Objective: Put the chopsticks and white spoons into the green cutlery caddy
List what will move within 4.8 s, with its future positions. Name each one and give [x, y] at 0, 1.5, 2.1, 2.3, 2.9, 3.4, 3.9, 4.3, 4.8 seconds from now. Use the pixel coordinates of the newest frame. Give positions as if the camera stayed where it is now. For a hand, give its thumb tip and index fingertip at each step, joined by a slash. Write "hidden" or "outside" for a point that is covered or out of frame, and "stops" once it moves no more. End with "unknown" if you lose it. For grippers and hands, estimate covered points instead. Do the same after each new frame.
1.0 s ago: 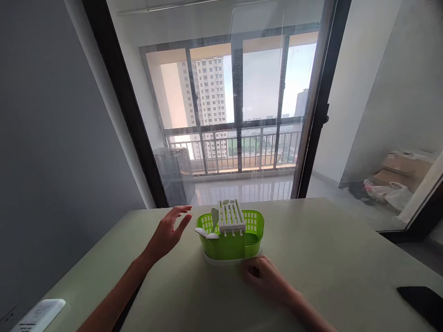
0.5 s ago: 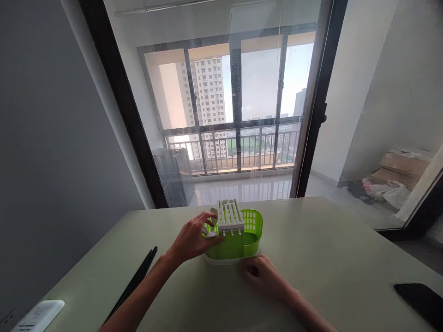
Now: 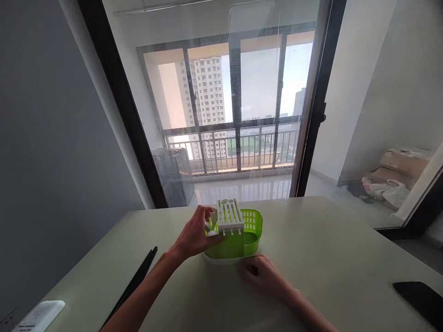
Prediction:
bunch of white spoons: [210, 226] [213, 228] [212, 228] [211, 227] [166, 209] [159, 270] [154, 287] [157, 286] [157, 283]
left hand: [224, 238]/[214, 216] [227, 237]/[222, 225] [221, 231]/[217, 229] [218, 231]/[214, 228] [145, 197]/[158, 204] [175, 235]/[164, 249] [176, 251]/[167, 261] [174, 253]/[166, 261] [183, 230]/[180, 228]

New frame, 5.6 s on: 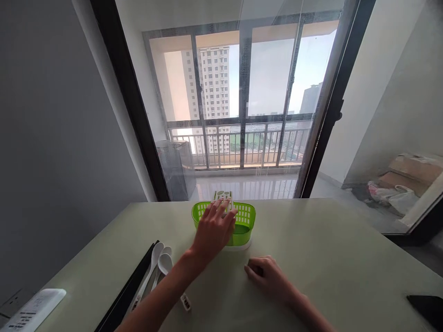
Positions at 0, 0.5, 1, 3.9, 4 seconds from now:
green cutlery caddy: [224, 221] [178, 215] [170, 214] stops
left hand: [233, 219]/[238, 213] [176, 208]/[182, 204] [180, 211]/[181, 203] [267, 269]/[266, 261] [267, 269]/[266, 261]
right hand: [246, 268]/[260, 278] [246, 267]/[258, 281] [246, 267]/[258, 281] [250, 277]/[261, 279] [249, 278]/[261, 280]

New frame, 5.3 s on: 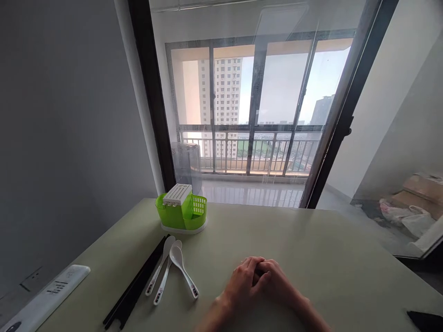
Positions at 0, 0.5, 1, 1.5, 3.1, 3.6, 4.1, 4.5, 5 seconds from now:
bunch of black chopsticks: [137, 283] [137, 283] [137, 283] [137, 283] [143, 271] [144, 270] [134, 268] [126, 267] [191, 257]
left hand: [269, 277]/[268, 263] [270, 275]/[269, 262] [269, 274]/[267, 262] [269, 274]/[267, 262] [136, 283]/[139, 272] [139, 278]/[139, 277] unknown

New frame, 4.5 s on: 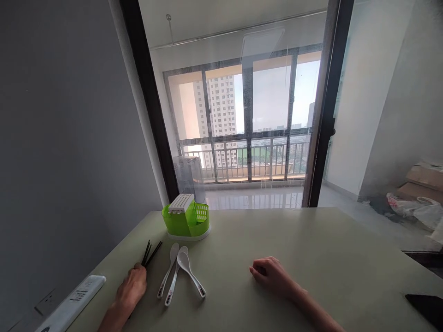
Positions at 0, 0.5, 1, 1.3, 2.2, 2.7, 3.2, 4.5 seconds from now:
bunch of black chopsticks: [138, 275] [197, 261] [235, 274] [239, 276] [243, 279] [242, 286] stops
left hand: [137, 277]/[144, 279] [200, 258]/[203, 257] [232, 288]/[237, 266] [234, 287]/[240, 271] [248, 299]/[247, 269] [242, 295]/[240, 274] [245, 296]/[242, 276] [188, 267]/[183, 272]

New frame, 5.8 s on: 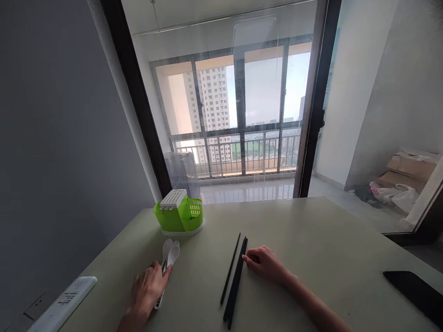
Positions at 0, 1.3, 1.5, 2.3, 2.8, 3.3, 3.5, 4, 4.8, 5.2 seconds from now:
green cutlery caddy: [179, 213] [179, 213] [179, 213] [179, 213] [179, 213] [179, 213] [179, 213] [189, 209] [242, 207] [241, 209]
bunch of white spoons: [166, 268] [252, 260] [259, 263] [264, 268] stops
left hand: [169, 264]/[163, 275] [250, 255]/[249, 269] [253, 261]/[251, 272] [257, 272]/[256, 277] [261, 276]/[257, 278] [256, 266]/[244, 261] [219, 214]/[209, 205] [186, 196]/[185, 194] [247, 198]/[247, 190] [211, 217]/[211, 209]
right hand: [243, 257]/[256, 267] [255, 237]/[257, 246] [256, 237]/[260, 247] [266, 247]/[276, 255] [264, 246]/[275, 255] [269, 228]/[276, 242] stops

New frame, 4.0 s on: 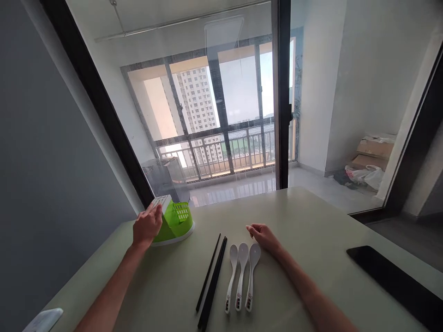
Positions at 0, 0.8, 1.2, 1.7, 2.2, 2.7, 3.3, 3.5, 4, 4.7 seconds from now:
green cutlery caddy: [167, 220] [220, 212] stops
left hand: [160, 208]/[161, 206] [221, 203]/[222, 194] [189, 226]/[190, 218] unknown

